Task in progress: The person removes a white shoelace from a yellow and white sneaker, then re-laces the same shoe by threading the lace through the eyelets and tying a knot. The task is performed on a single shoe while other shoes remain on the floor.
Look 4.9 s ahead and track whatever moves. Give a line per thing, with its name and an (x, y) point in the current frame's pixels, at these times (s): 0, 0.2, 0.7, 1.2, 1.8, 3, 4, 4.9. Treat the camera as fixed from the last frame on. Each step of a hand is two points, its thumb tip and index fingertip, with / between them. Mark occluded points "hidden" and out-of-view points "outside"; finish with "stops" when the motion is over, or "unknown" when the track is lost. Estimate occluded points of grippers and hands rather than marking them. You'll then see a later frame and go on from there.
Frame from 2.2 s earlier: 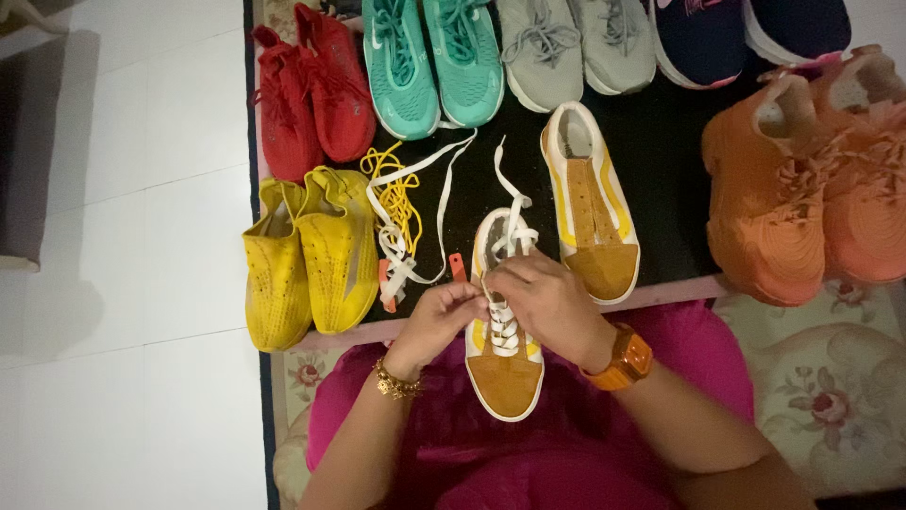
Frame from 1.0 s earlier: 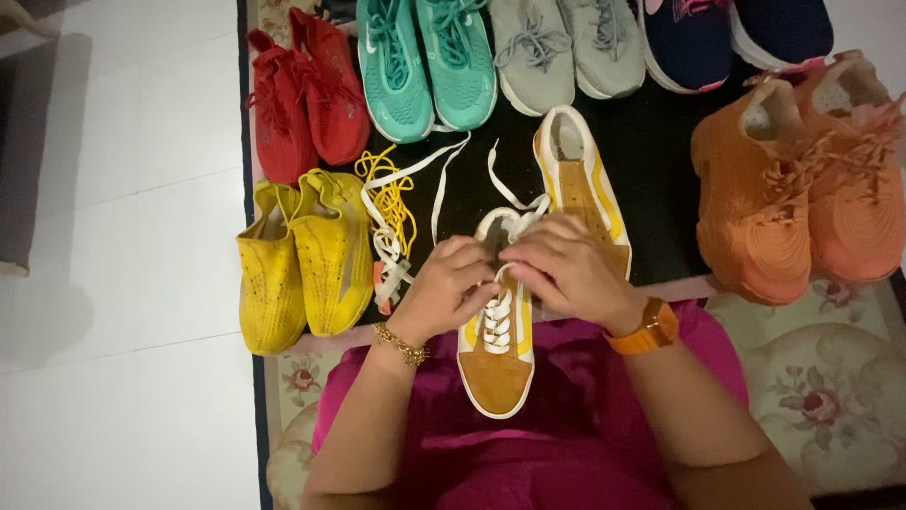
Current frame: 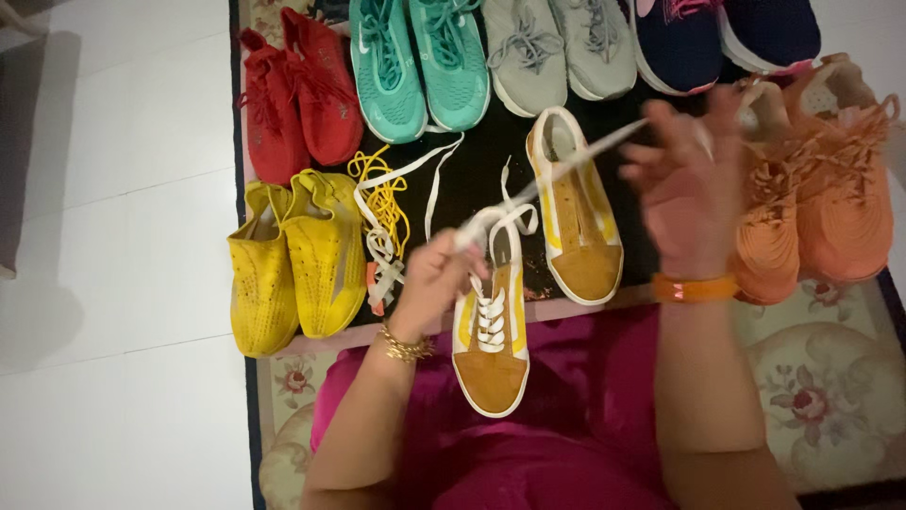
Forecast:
left hand: (472, 254)/(483, 253) (392, 212)/(410, 203) (381, 205)/(379, 176) (499, 286)/(500, 269) (483, 251)/(478, 254) (492, 257)/(492, 252) (487, 252)/(463, 239) (436, 236)/(415, 245)
right hand: (699, 141)/(717, 95) (525, 229)/(511, 194) (668, 172)/(656, 167) (679, 404)/(623, 391) (674, 204)/(660, 195) (520, 261)/(513, 246) (513, 258)/(511, 245) (481, 287)/(481, 263)

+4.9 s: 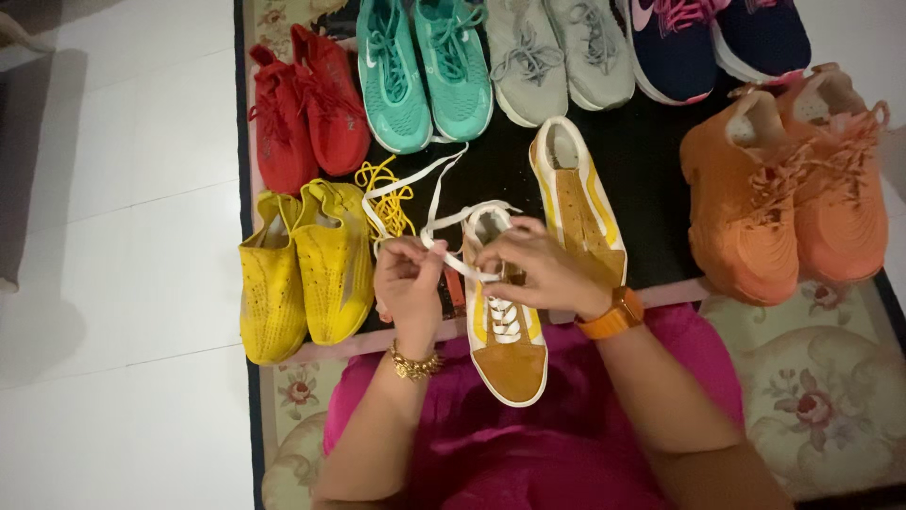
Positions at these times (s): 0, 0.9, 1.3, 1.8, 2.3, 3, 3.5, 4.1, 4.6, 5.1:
left hand: (438, 244)/(418, 253) (261, 236)/(263, 208) (447, 276)/(451, 265) (438, 266)/(445, 257) (459, 292)/(467, 283) (468, 285)/(470, 288) (474, 284)/(474, 285) (472, 280)/(473, 280) (472, 281)/(471, 281) (473, 278)/(472, 273)
right hand: (483, 293)/(482, 270) (510, 296)/(498, 291) (490, 282)/(475, 272) (484, 288)/(477, 278) (484, 295)/(470, 275) (489, 286)/(475, 273) (492, 281)/(491, 272) (491, 283)/(486, 266) (488, 287)/(480, 270) (488, 284)/(487, 265)

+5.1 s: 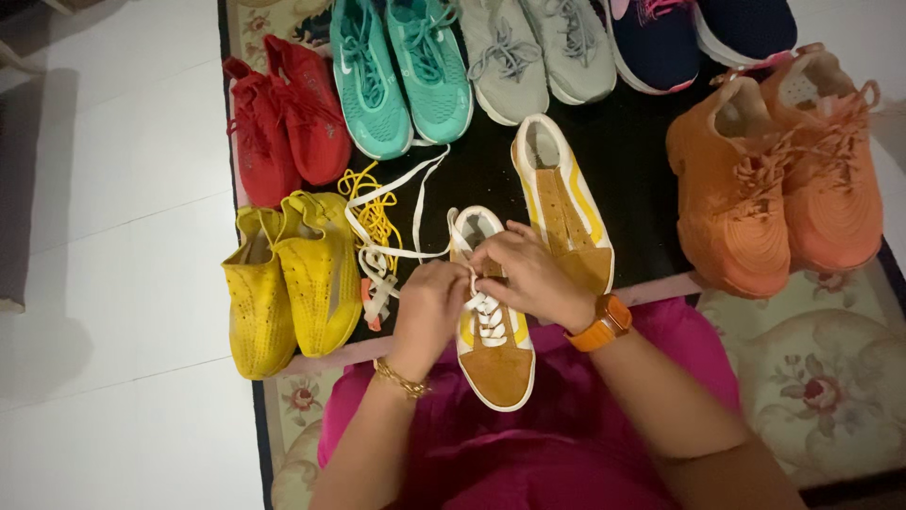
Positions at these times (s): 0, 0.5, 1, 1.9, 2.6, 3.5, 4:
yellow and white sneaker with tan toe: (490, 310) (491, 310) (490, 309) (487, 312) (490, 328) stops
left hand: (463, 281)/(462, 275) (462, 278)/(462, 269) (452, 263)/(463, 274) (465, 285)/(475, 268) (482, 323)/(464, 289) (226, 251)/(255, 232) (404, 258)/(408, 260)
right hand: (479, 287)/(478, 267) (474, 282)/(480, 272) (515, 226)/(512, 229) (470, 286)/(465, 271) (488, 292)/(479, 275) (470, 286)/(470, 278) (450, 297)/(444, 269)

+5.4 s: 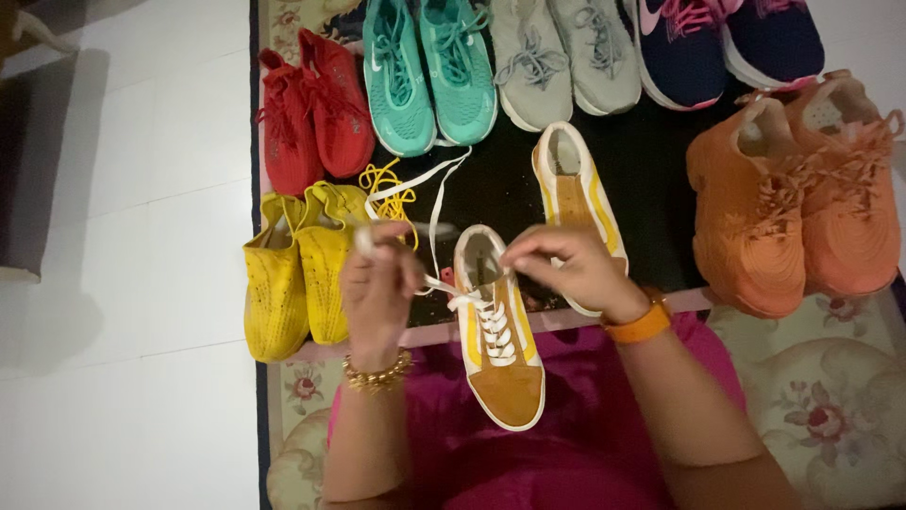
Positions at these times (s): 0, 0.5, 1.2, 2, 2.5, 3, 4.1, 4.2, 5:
white shoelace: (484, 307) (483, 302) (501, 313) (497, 294) (497, 295) (493, 300) (497, 291) stops
left hand: (384, 251)/(407, 235) (140, 333)/(106, 307) (499, 299)/(492, 294) (462, 280)/(469, 273) (476, 303)/(474, 302) (473, 290)/(465, 277) (488, 298)/(485, 286) stops
right hand: (515, 264)/(504, 263) (504, 288)/(487, 273) (501, 292)/(491, 283) (789, 140)/(783, 132) (624, 185)/(624, 181) (497, 299)/(493, 281) (499, 283)/(505, 266) (498, 284)/(503, 271) (502, 290)/(498, 269)

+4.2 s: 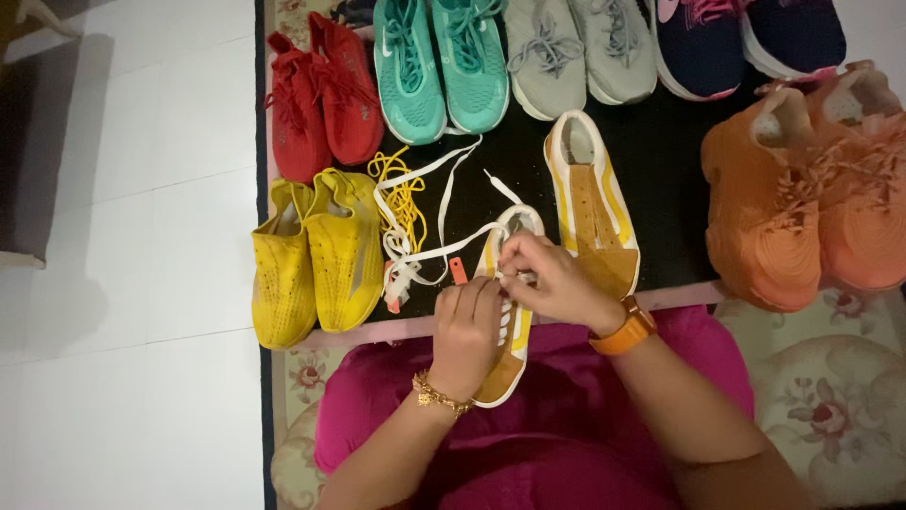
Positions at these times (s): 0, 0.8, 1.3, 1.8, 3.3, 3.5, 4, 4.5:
left hand: (496, 301)/(493, 282) (496, 294)/(496, 284) (400, 331)/(408, 342) (459, 319)/(454, 293) (507, 280)/(517, 264) stops
right hand: (504, 281)/(510, 267) (508, 287)/(505, 265) (508, 290)/(503, 268) (511, 323)/(500, 278) (554, 284)/(542, 269) (547, 287)/(540, 276) (538, 290)/(547, 287) (536, 266)/(529, 252)

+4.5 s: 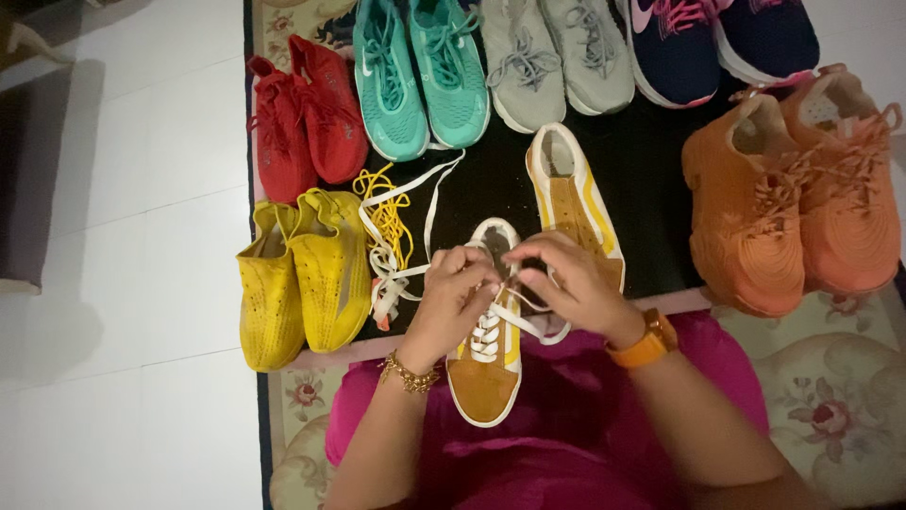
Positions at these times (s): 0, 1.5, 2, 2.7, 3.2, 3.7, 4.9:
yellow and white sneaker with tan toe: (487, 324) (496, 331) (493, 333) (499, 329) (499, 330) (499, 322) (521, 332)
left hand: (493, 289)/(494, 281) (484, 274)/(487, 295) (472, 303)/(466, 298) (472, 279)/(467, 266) (478, 288)/(488, 283) (499, 289)/(495, 280) (484, 305)/(483, 289)
right hand: (515, 279)/(508, 265) (618, 195)/(615, 152) (493, 293)/(488, 270) (499, 268)/(495, 259) (495, 269)/(489, 256) (495, 270)/(490, 255) (499, 271)/(507, 271)

